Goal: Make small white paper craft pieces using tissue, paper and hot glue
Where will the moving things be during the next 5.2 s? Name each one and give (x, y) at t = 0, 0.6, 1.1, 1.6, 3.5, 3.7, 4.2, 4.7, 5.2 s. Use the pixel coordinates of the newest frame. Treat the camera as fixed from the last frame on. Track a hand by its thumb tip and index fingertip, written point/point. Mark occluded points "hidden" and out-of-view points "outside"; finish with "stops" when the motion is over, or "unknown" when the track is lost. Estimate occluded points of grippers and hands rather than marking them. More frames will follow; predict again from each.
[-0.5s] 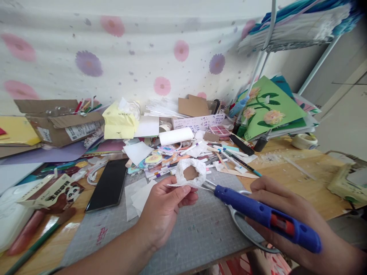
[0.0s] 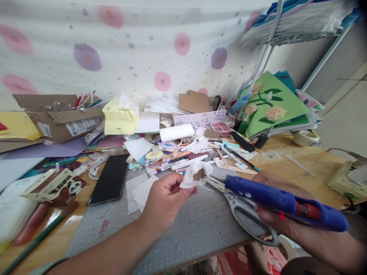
blue hot glue gun: (285, 203) (255, 225) (262, 225) (259, 225) hidden (295, 178) stops
white tissue-wrapped cardboard disc: (197, 174) (201, 184) (201, 182) (200, 181) (198, 173) (199, 174) (197, 172) (195, 174) (198, 177)
left hand: (196, 187)/(195, 186) (190, 194)/(198, 189) (190, 193)/(197, 192) (190, 193)/(196, 193) (195, 182)/(195, 185) (196, 183)/(195, 186) (195, 183)/(194, 187) (193, 186)/(193, 188) (195, 188)/(195, 189)
right hand: (256, 212)/(261, 217) (243, 233)/(241, 228) (246, 229)/(237, 214) (246, 229)/(238, 218) unknown

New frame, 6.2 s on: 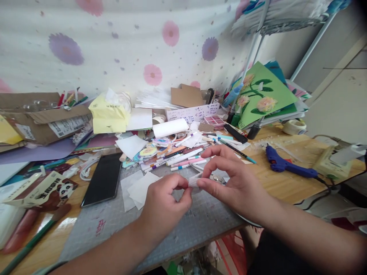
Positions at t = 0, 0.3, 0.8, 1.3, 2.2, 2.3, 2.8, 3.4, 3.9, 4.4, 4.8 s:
white tissue-wrapped cardboard disc: (196, 183) (196, 181) (196, 185) (200, 190) (199, 192) (199, 191) (201, 193) (203, 194) (202, 198) (204, 199) (198, 177)
left hand: (188, 188)/(189, 193) (185, 188)/(189, 193) (188, 188)/(189, 194) (191, 189)/(189, 193) (194, 185)/(186, 192) (195, 185)/(186, 192) (197, 186)/(189, 194) (197, 183)/(192, 193) (198, 189)/(187, 200) (198, 187)/(195, 199) (194, 179)/(192, 186)
right hand: (200, 181)/(205, 181) (204, 177)/(209, 183) (204, 174)/(210, 182) (205, 178)/(209, 177) (203, 180)/(205, 180) (200, 181)/(202, 182) (203, 184)/(203, 187) (206, 181)/(207, 184) (204, 185)/(205, 189) (207, 186)/(206, 190) (211, 168)/(212, 170)

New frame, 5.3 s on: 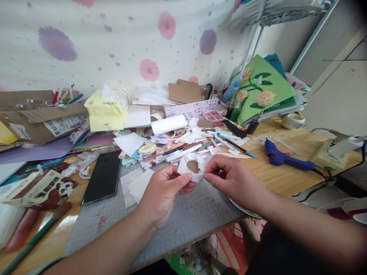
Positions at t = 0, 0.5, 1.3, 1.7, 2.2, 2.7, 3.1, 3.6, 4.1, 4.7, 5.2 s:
white tissue-wrapped cardboard disc: (192, 167) (192, 168) (191, 167) (194, 171) (194, 175) (194, 173) (195, 174) (195, 178) (195, 183) (194, 165) (202, 170)
left hand: (193, 173)/(190, 175) (192, 173)/(190, 176) (191, 173)/(187, 177) (194, 174)/(192, 178) (201, 181)/(198, 176) (200, 180)/(199, 176) (197, 178)/(201, 176) (189, 169)/(195, 178) (191, 170)/(193, 180) (186, 167)/(189, 165) (193, 174)/(193, 162)
right hand: (205, 175)/(208, 180) (209, 166)/(213, 171) (209, 168)/(212, 173) (204, 175)/(204, 163) (205, 178)/(204, 169) (205, 174)/(204, 166) (205, 174)/(205, 166) (206, 177)/(204, 169) (205, 181)/(201, 175) (211, 184)/(205, 175) (207, 178)/(214, 187)

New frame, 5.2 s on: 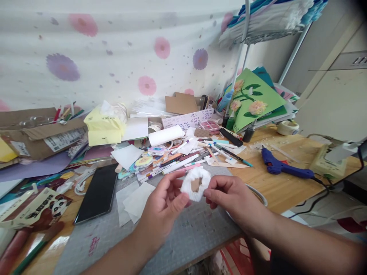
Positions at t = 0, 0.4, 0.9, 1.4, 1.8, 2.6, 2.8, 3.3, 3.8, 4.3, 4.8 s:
white tissue-wrapped cardboard disc: (196, 184) (192, 182) (188, 190) (183, 182) (186, 184) (184, 185) (187, 189) (189, 191) (184, 186) (195, 206) (196, 208)
small wooden craft stick: hidden hidden hidden (212, 154) (211, 151) (220, 167) (211, 181) (210, 190) (212, 203) (198, 194) (197, 195)
left hand: (186, 190)/(187, 176) (191, 196)/(186, 169) (198, 206)/(186, 170) (191, 194)/(182, 171) (192, 196)/(185, 173) (189, 201)/(182, 173) (191, 205)/(186, 174) (193, 208)/(189, 176) (189, 202)/(187, 173) (194, 228)/(200, 189) (193, 231)/(200, 191)
right hand: (201, 192)/(209, 202) (197, 191)/(205, 202) (193, 204)/(199, 215) (240, 169)/(234, 170) (223, 159)/(212, 158) (229, 165)/(223, 165) (222, 184)/(210, 181) (220, 192)/(210, 190) (223, 202)/(209, 200) (219, 193)/(201, 188) (216, 198)/(204, 190)

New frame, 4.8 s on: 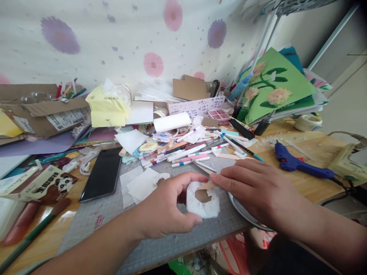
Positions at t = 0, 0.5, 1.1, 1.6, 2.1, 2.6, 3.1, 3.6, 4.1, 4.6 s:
white tissue-wrapped cardboard disc: (203, 199) (204, 199) (204, 199) (201, 195) (198, 191) (199, 189) (202, 194) (201, 193) stops
left hand: (199, 221)/(207, 181) (201, 222)/(210, 182) (200, 221)/(209, 182) (201, 215)/(206, 179) (199, 209)/(200, 175) (200, 209)/(202, 175) (202, 215)/(205, 178) (202, 213)/(205, 177) (201, 210)/(203, 176) (202, 210)/(203, 176)
right hand: (227, 191)/(213, 181) (234, 190)/(221, 189) (235, 190)/(221, 186) (236, 190)/(223, 186) (232, 191)/(221, 187) (232, 192)/(219, 188) (232, 192)/(217, 186) (231, 193)/(217, 188) (229, 191)/(216, 186) (232, 191)/(220, 187)

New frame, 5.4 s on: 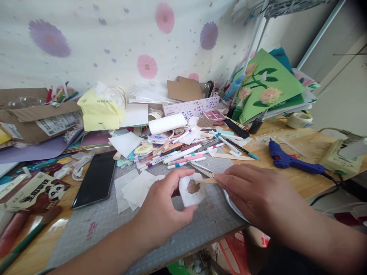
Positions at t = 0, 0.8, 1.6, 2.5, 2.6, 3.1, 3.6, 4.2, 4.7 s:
white tissue-wrapped cardboard disc: (192, 189) (200, 207) (199, 204) (189, 184) (189, 184) (194, 195) (191, 189) (195, 199) (198, 211)
small wooden craft stick: (207, 180) (218, 197) (217, 193) (220, 184) (224, 181) (219, 187) (223, 196) (216, 198) (214, 203)
left hand: (194, 205)/(194, 175) (197, 232)/(208, 189) (202, 230)/(206, 185) (194, 205)/(188, 167) (194, 204)/(188, 166) (197, 221)/(194, 175) (195, 214)/(192, 171) (200, 229)/(201, 182) (196, 238)/(207, 195)
right hand: (228, 189)/(216, 183) (230, 188)/(225, 192) (233, 194)/(224, 194) (238, 188)/(228, 187) (240, 185)/(230, 184) (235, 185)/(225, 185) (239, 193)/(229, 194) (237, 195)/(223, 194) (231, 194)/(221, 197)

